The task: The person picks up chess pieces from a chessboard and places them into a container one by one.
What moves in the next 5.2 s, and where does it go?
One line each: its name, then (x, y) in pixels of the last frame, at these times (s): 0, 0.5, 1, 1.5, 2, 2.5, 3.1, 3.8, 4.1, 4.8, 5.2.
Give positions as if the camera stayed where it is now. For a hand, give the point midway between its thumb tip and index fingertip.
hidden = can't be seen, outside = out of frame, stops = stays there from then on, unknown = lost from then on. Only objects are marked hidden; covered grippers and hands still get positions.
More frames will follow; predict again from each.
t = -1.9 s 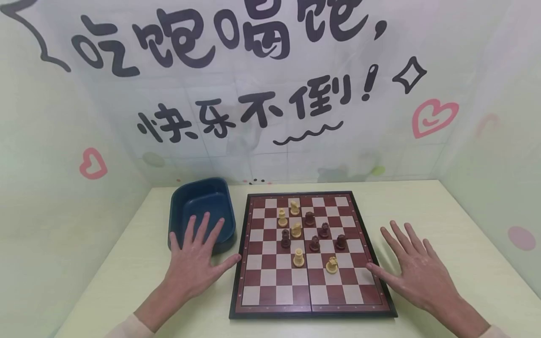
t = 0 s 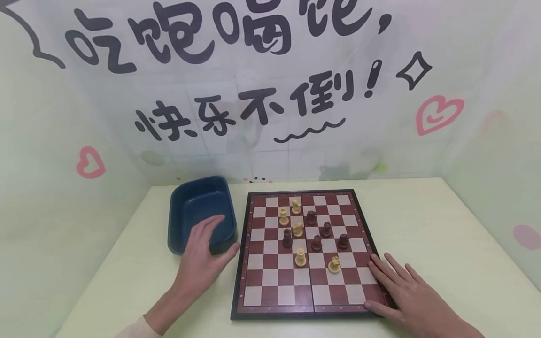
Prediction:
dark brown chess piece: (287, 238) (287, 238) (287, 238) (287, 238) (287, 238) (287, 238) (286, 239) (284, 239) (282, 237) (270, 223) (261, 220)
left hand: (225, 229) (239, 226) (253, 232) (266, 232) (278, 233) (282, 234) (281, 235) (279, 235) (276, 233) (263, 219) (254, 214)

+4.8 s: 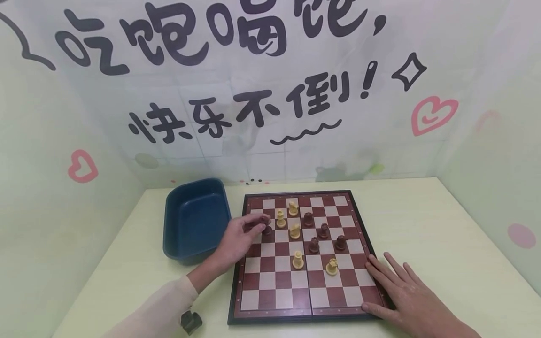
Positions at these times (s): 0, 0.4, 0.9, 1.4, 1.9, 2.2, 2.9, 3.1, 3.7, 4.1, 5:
dark brown chess piece: (267, 226) (258, 222) (246, 217) (234, 215) (217, 212) (209, 211) (214, 216) stops
left hand: (260, 221) (251, 217) (239, 214) (226, 211) (210, 207) (201, 206) (193, 200) (196, 200) (208, 204) (220, 209) (248, 222)

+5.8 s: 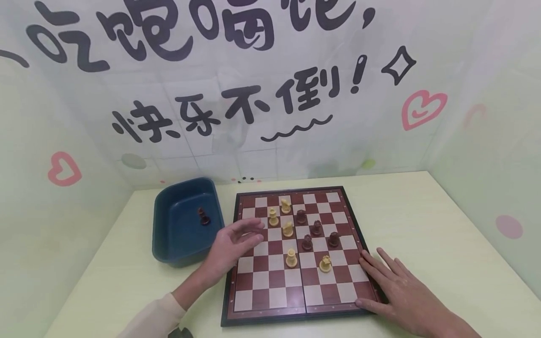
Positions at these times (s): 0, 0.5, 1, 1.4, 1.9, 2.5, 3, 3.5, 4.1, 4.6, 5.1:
cream chess king: (291, 258) (291, 258) (291, 258) (291, 258) (292, 257) (292, 257) (291, 257) (287, 248) (277, 244) (262, 238) (249, 230)
left hand: (254, 230) (264, 236) (273, 243) (282, 248) (289, 254) (291, 255) (289, 255) (285, 245) (273, 239) (259, 234) (246, 226)

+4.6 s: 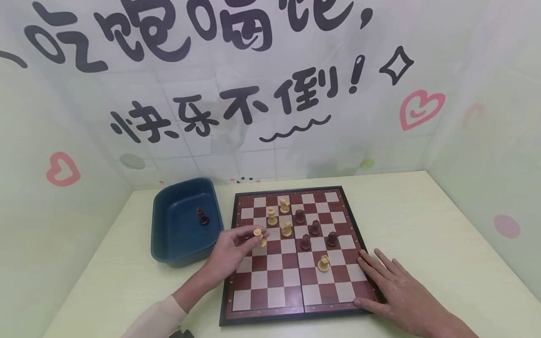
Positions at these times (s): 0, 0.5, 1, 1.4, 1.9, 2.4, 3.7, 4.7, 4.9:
cream chess king: (260, 238) (247, 231) (227, 225) (214, 222) (197, 218) (193, 218) (196, 245) stops
left hand: (257, 234) (244, 226) (224, 220) (211, 216) (194, 213) (188, 211) (203, 207) (228, 207) (232, 206)

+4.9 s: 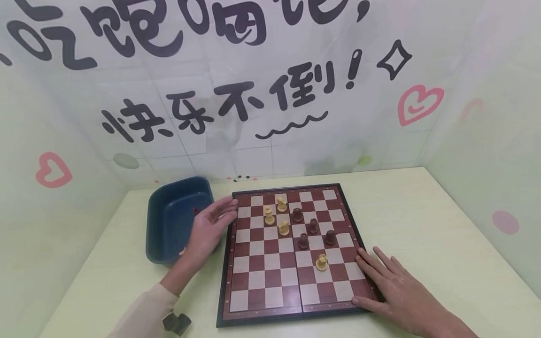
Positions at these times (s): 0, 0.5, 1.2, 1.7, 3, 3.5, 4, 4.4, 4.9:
cream chess queen: (269, 216) (269, 216) (269, 216) (269, 216) (269, 218) (267, 210) (262, 210) (253, 208) (244, 208)
left hand: (228, 205) (241, 204) (254, 206) (261, 210) (262, 213) (259, 206) (256, 206) (247, 203) (238, 203)

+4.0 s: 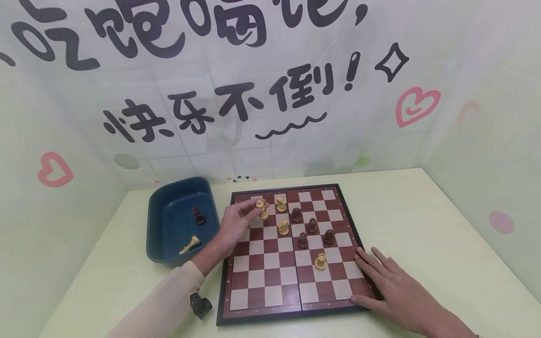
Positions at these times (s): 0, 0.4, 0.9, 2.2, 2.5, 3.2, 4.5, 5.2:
cream chess queen: (262, 209) (253, 207) (244, 207) (198, 205) (190, 205) (199, 231) stops
left hand: (256, 205) (247, 203) (238, 203) (192, 201) (186, 202) (176, 200) (215, 203) (239, 206)

